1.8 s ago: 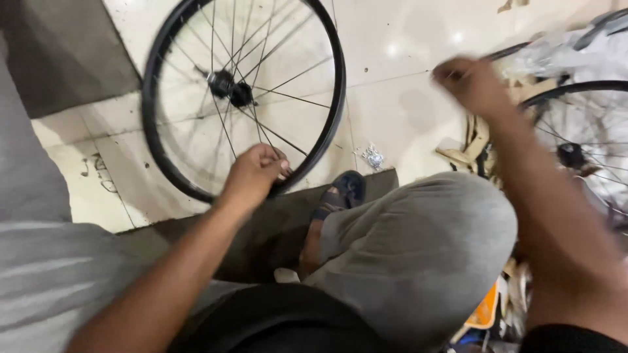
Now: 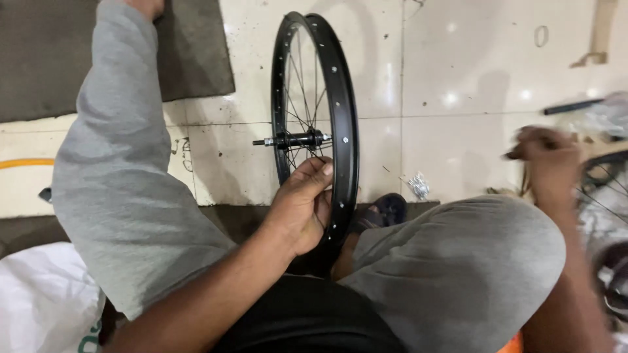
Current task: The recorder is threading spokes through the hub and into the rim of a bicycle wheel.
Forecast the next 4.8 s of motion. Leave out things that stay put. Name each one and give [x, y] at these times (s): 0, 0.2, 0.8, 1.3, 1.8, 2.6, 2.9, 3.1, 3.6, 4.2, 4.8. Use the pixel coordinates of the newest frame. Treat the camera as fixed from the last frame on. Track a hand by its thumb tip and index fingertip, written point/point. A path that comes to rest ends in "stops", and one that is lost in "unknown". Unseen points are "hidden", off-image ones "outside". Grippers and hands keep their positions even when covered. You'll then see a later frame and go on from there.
black spoked bicycle wheel: [304, 139] [300, 143] [272, 141] [266, 142] [265, 141] [270, 142] [269, 140] [266, 141] [262, 141] [265, 140] [265, 137]
small silver spoke nipple: hidden hidden [314, 178] [308, 179] [311, 177] [317, 173] [316, 173] [321, 172] [319, 163] [316, 153] [314, 148]
left hand: [330, 164]/[332, 166] [326, 164]/[329, 165] [307, 162]/[313, 163] [303, 164]/[310, 165] [302, 164]/[309, 166] [306, 171]/[304, 166] [316, 172]/[314, 164] [323, 173]/[322, 166] [324, 172]/[324, 169] [308, 158]/[310, 150] [308, 156]/[309, 148]

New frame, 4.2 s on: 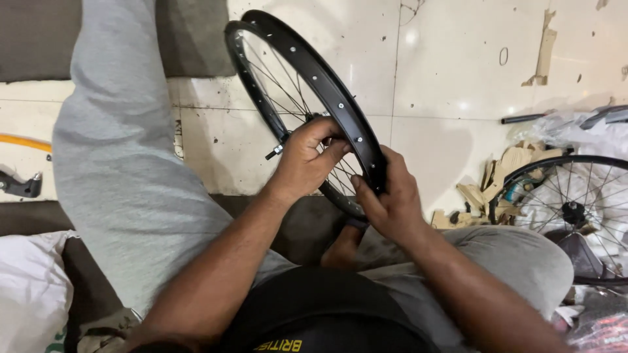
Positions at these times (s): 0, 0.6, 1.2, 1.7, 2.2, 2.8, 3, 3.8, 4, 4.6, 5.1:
left hand: [348, 143]/[354, 135] [351, 141]/[354, 133] [347, 136]/[353, 134] [349, 140]/[354, 132] [345, 136]/[352, 136] [350, 136]/[357, 134] [354, 141]/[356, 134] [351, 138]/[357, 132] [353, 140]/[358, 131] [353, 138]/[359, 133] [360, 137]/[365, 132]
right hand: [356, 177]/[374, 146] [356, 173]/[374, 144] [354, 173]/[372, 144] [355, 173]/[372, 144] [352, 175]/[370, 145] [361, 174]/[386, 145] [358, 181]/[372, 152] [362, 181]/[376, 156] [363, 181]/[376, 156] [365, 182]/[386, 162] [370, 181]/[394, 157]

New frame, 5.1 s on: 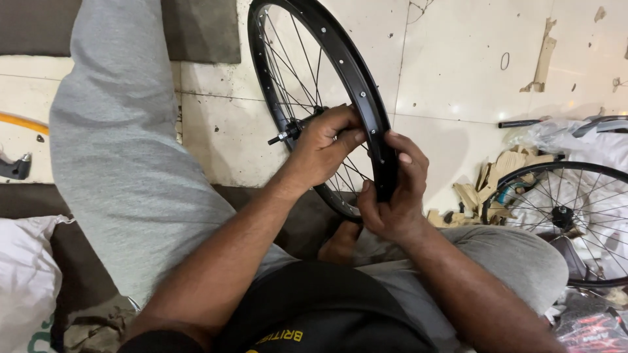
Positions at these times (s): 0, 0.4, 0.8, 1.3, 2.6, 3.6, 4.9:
black spoked bicycle wheel: [314, 118] [309, 121] [305, 121] [313, 119] [339, 122] [390, 129] [352, 143]
left hand: [368, 133]/[372, 129] [395, 129]/[397, 122] [391, 129]/[390, 121] [375, 110]/[370, 98] [346, 145]/[351, 142] [397, 161]/[400, 160] [381, 153]/[383, 157]
right hand: [375, 178]/[407, 154] [387, 171]/[432, 134] [389, 170]/[427, 127] [385, 181]/[433, 143] [581, 163]/[583, 156] [398, 173]/[399, 172] [403, 156]/[410, 151]

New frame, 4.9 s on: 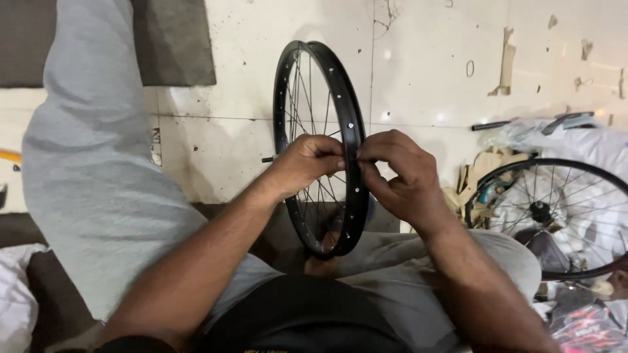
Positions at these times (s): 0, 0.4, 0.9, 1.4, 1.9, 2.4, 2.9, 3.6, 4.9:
black spoked bicycle wheel: [316, 152] [305, 152] [304, 151] [303, 151] [303, 149] [303, 147] [300, 149] [304, 149] [300, 144]
left hand: [347, 161]/[350, 164] [350, 162]/[353, 164] [351, 160]/[354, 158] [351, 158]/[353, 158] [352, 157]/[358, 152] [355, 151]/[362, 149] [355, 150]/[361, 148] [359, 156]/[363, 155] [351, 138]/[357, 134]
right hand: [360, 162]/[363, 158] [358, 165]/[362, 157] [358, 163]/[362, 160] [354, 160]/[360, 164] [354, 162]/[361, 167] [362, 156]/[359, 153] [360, 154]/[362, 151] [361, 153]/[368, 165] [371, 163]/[365, 145]

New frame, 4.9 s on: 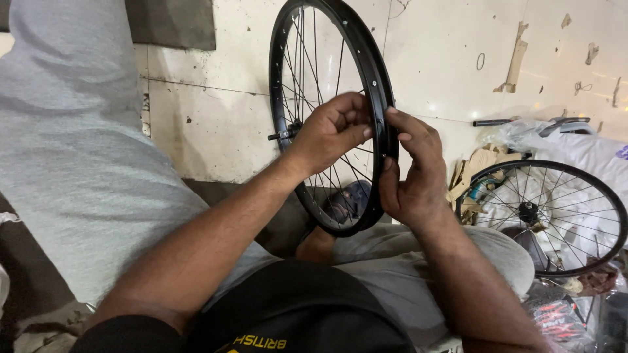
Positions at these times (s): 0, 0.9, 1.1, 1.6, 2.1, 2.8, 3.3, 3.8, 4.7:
black spoked bicycle wheel: [318, 126] [319, 125] [319, 126] [319, 126] [318, 125] [319, 125] [315, 123] [315, 122] [327, 112]
left hand: [371, 123]/[376, 120] [370, 119]/[377, 125] [371, 123]/[375, 124] [373, 122]/[377, 125] [369, 124]/[375, 123] [367, 126]/[370, 120] [374, 121]/[381, 115] [373, 123]/[380, 128] [316, 110]/[303, 92]
right hand: [394, 152]/[401, 133] [398, 158]/[426, 137] [400, 158]/[430, 135] [401, 158]/[429, 136] [398, 158]/[423, 135] [399, 157]/[425, 123] [379, 162]/[406, 116] [376, 166]/[400, 120] [409, 112]/[436, 91]

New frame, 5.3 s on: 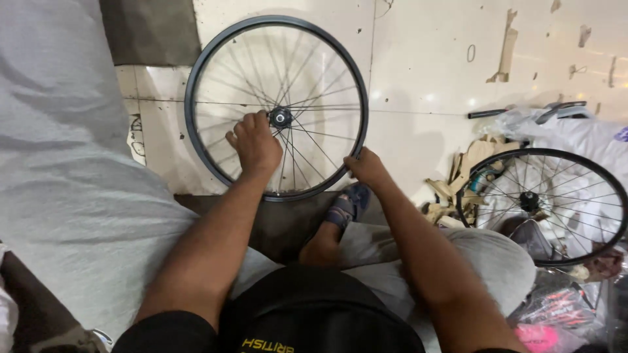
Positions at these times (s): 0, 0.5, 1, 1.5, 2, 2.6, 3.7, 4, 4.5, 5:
black spoked bicycle wheel: [280, 115] [292, 109] [299, 94] [298, 98] [273, 91] [280, 93] [265, 95] [280, 79] [305, 80] [293, 89]
left hand: [269, 139]/[263, 114] [280, 120]/[289, 98] [300, 136]/[299, 129] [293, 142]/[295, 129] [265, 158]/[260, 154] [273, 167]/[265, 166] [280, 168]/[275, 163] [308, 152]/[301, 153] [333, 132]/[332, 135] [325, 115]/[321, 120]
right hand: [347, 158]/[356, 158] [316, 144]/[323, 138] [302, 145]/[310, 145] [296, 142]/[290, 145] [273, 143]/[270, 142] [275, 142]/[278, 144] [278, 142]/[282, 142] [378, 102]/[378, 101] [351, 156]/[351, 156] [373, 116]/[372, 116]

